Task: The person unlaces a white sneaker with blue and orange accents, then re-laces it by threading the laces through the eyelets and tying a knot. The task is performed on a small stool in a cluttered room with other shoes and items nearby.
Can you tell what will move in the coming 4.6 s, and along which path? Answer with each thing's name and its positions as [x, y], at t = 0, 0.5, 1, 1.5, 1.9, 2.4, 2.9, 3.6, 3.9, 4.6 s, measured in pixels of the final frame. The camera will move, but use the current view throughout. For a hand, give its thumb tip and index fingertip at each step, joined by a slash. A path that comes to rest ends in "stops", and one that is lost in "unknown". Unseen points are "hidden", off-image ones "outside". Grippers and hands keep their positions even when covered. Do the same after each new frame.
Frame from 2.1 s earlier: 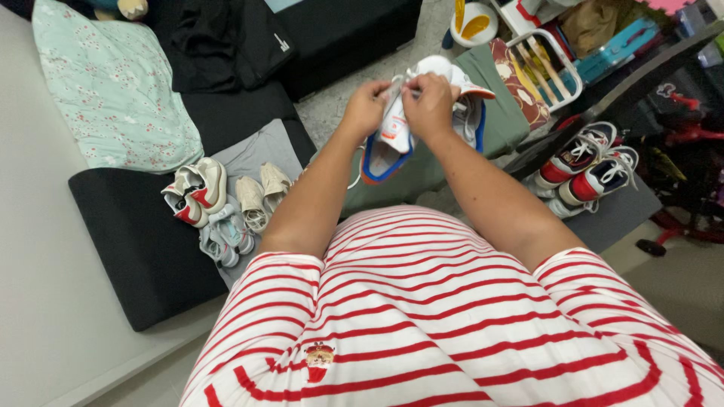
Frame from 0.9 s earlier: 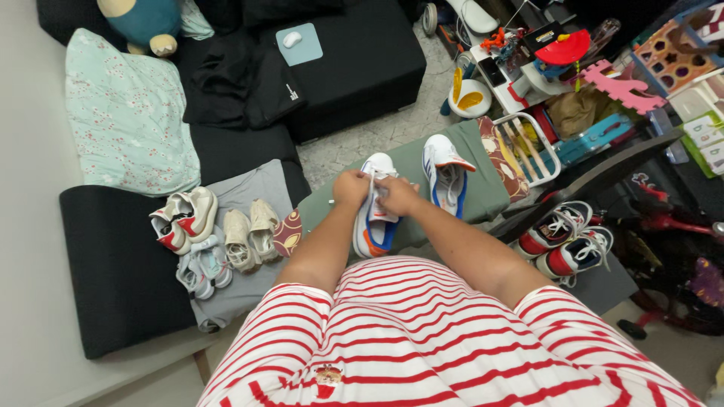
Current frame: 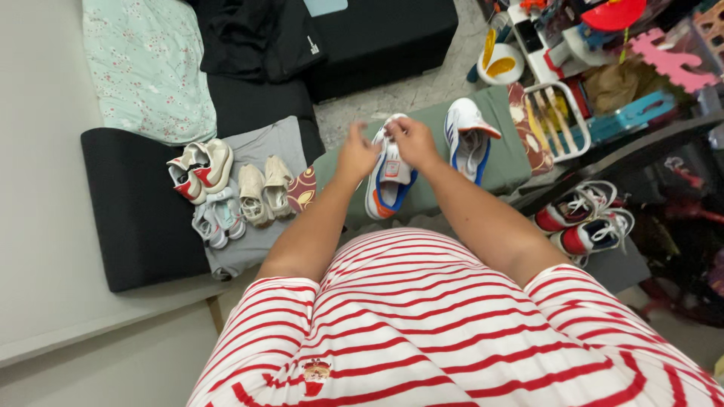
white sneaker with blue and orange accents: [391, 170] [395, 166] [395, 184] [392, 182] [392, 182] [395, 186] [404, 188] [400, 210] stops
white shoelace: [389, 136] [398, 128] [401, 164] [395, 207] [398, 180] [401, 162] [400, 153] [426, 121] [406, 107] [418, 146]
left hand: [377, 145]/[364, 126] [381, 185]/[374, 163] [386, 195]/[370, 164] [368, 156]/[369, 140] [380, 152]/[377, 154] [386, 165]/[382, 156] [395, 141]/[390, 151] [431, 96]/[440, 64] [385, 74]/[379, 42] [423, 160]/[432, 132]
right hand: [391, 126]/[388, 129] [427, 100]/[413, 104] [458, 144]/[434, 150] [398, 208]/[392, 212] [410, 202]/[423, 196] [411, 178]/[422, 171] [433, 177]/[434, 174] [445, 129]/[414, 129] [439, 144]/[429, 136] [424, 149]/[424, 146]

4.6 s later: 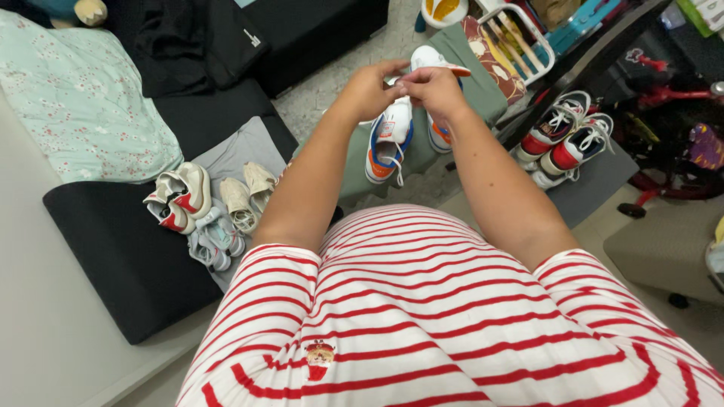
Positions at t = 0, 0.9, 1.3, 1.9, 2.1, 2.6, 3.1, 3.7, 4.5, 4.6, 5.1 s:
white sneaker with blue and orange accents: [390, 133] [390, 133] [387, 137] [376, 97] [377, 93] [372, 98] [365, 100] [363, 92] [379, 101] [382, 100] [365, 113]
white shoelace: [395, 84] [379, 95] [377, 105] [375, 76] [377, 65] [373, 68] [369, 74] [369, 85] [406, 74] [419, 73] [467, 98]
left hand: [403, 94]/[404, 65] [374, 80]/[370, 76] [360, 94]/[357, 91] [389, 93]/[384, 91] [390, 79]/[386, 78] [386, 81]/[378, 79] [378, 84]/[373, 83] [370, 101]/[369, 98] [376, 104]/[372, 93] [374, 101]/[373, 90] [372, 108]/[375, 106]
right hand: [402, 85]/[401, 83] [402, 99]/[408, 101] [411, 126]/[414, 124] [402, 90]/[401, 83] [402, 84]/[400, 77] [392, 87]/[390, 76] [385, 90]/[384, 78] [381, 103]/[382, 104] [443, 60]/[439, 64] [467, 51]/[463, 56] [599, 27]/[599, 35]

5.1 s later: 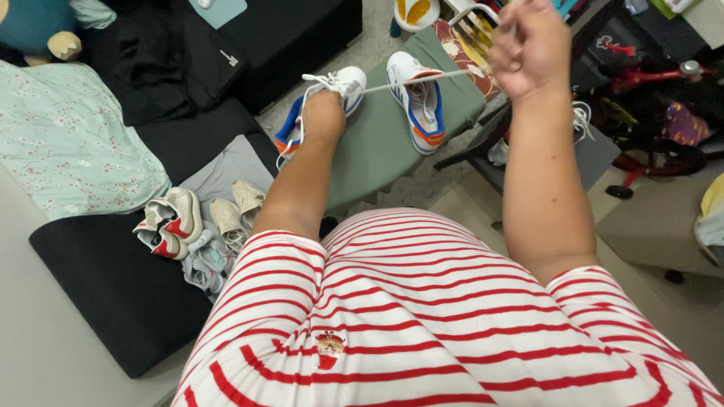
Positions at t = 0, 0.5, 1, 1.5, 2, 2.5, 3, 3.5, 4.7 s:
white sneaker with blue and orange accents: [322, 107] [326, 126] [320, 120] [320, 130] [319, 132] [324, 133] [328, 145] [335, 138] [330, 111]
white shoelace: [413, 80] [356, 124] [336, 106] [348, 130] [359, 142] [357, 143] [330, 119] [350, 125] [328, 77]
left hand: [334, 106]/[338, 104] [335, 134]/[336, 127] [332, 157]/[329, 129] [318, 141]/[324, 131] [320, 148]/[320, 133] [318, 132]/[312, 131] [267, 77]/[270, 58] [328, 137]/[324, 125] [307, 85]/[313, 81]
right hand: outside/[518, 6] [364, 131]/[364, 120] [349, 121]/[354, 118] [361, 161]/[365, 166] [386, 181]/[392, 183] [373, 147]/[370, 144] [363, 145]/[364, 145] [358, 136]/[360, 134] [328, 86]/[333, 85]

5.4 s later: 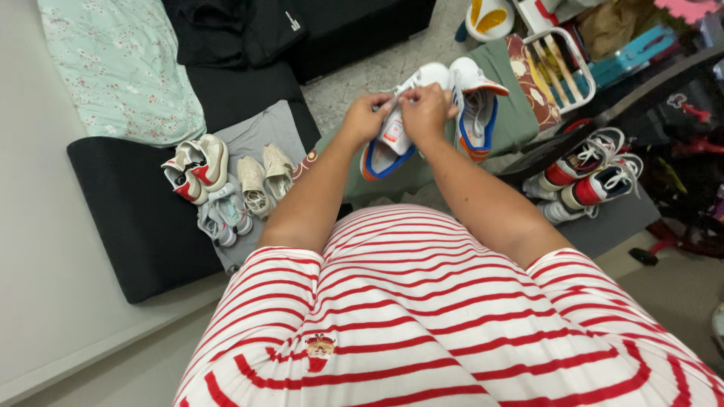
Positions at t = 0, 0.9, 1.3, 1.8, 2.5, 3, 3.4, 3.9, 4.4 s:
white sneaker with blue and orange accents: [404, 120] [390, 141] [390, 142] [375, 130] [386, 144] [377, 139] [372, 137] [360, 122] [356, 112]
white shoelace: [404, 95] [390, 116] [388, 121] [380, 81] [398, 85] [386, 91] [345, 89] [324, 109] [347, 98]
left hand: [391, 106]/[392, 98] [381, 125]/[384, 116] [383, 126]/[387, 119] [359, 117]/[361, 111] [391, 115]/[391, 115] [367, 76]/[379, 85] [304, 53]/[327, 63] [281, 98]/[262, 91] [354, 127]/[351, 123]
right hand: [402, 101]/[405, 100] [389, 116]/[392, 115] [392, 112]/[395, 113] [406, 27]/[402, 28] [464, 37]/[453, 48] [396, 134]/[408, 106] [383, 142]/[398, 117] [373, 131]/[368, 89] [363, 115]/[356, 92]

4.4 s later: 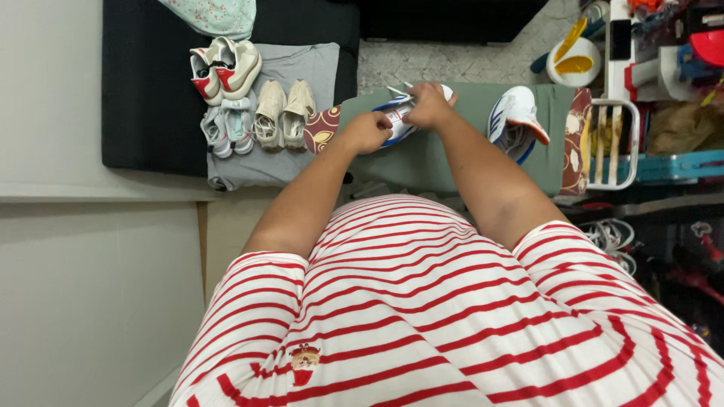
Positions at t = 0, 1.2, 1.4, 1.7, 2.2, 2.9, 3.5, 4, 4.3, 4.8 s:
white sneaker with blue and orange accents: [399, 118] [405, 133] [401, 145] [394, 142] [399, 138] [407, 156] [403, 157] [411, 156] stops
white shoelace: [398, 94] [457, 134] [473, 145] [510, 128] [456, 187] [441, 181] stops
left hand: [390, 132]/[389, 126] [392, 147]/[401, 135] [434, 140]/[436, 131] [485, 112]/[499, 117] [402, 144]/[411, 131] [403, 141]/[416, 136] [415, 150]/[419, 134] [417, 153]/[423, 136] [419, 154]/[423, 138] [421, 154]/[432, 141]

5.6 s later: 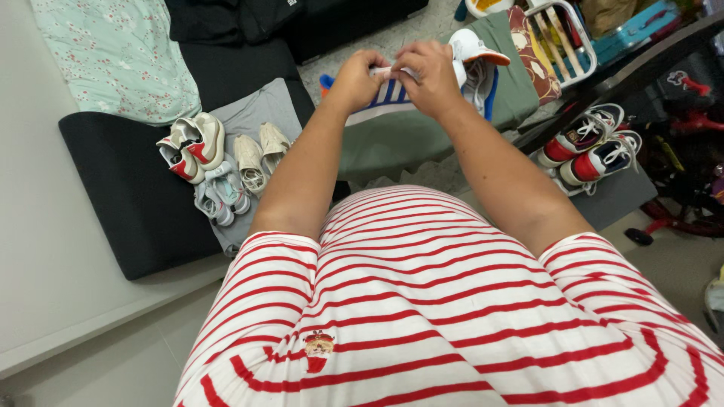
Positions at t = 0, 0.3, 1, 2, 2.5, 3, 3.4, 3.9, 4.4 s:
white sneaker with blue and orange accents: [387, 90] [377, 96] [384, 126] [412, 102] [410, 95] [409, 89] [398, 88] [388, 105] [380, 119]
white shoelace: [393, 70] [407, 57] [429, 85] [422, 71] [414, 68] [414, 64] [401, 73] [406, 102] [398, 75]
left hand: [390, 76]/[384, 68] [385, 94]/[378, 84] [379, 117]/[374, 109] [395, 76]/[395, 68] [396, 71]/[395, 64] [399, 79]/[397, 68] [396, 81]/[399, 71] [394, 91]/[399, 82] [375, 108]/[380, 100]
right hand: [396, 75]/[398, 70] [428, 23]/[429, 27] [480, 9]/[478, 16] [415, 82]/[420, 81] [414, 70]/[419, 70] [410, 70]/[414, 67] [407, 70]/[405, 64] [406, 81]/[407, 80] [437, 12]/[434, 13]

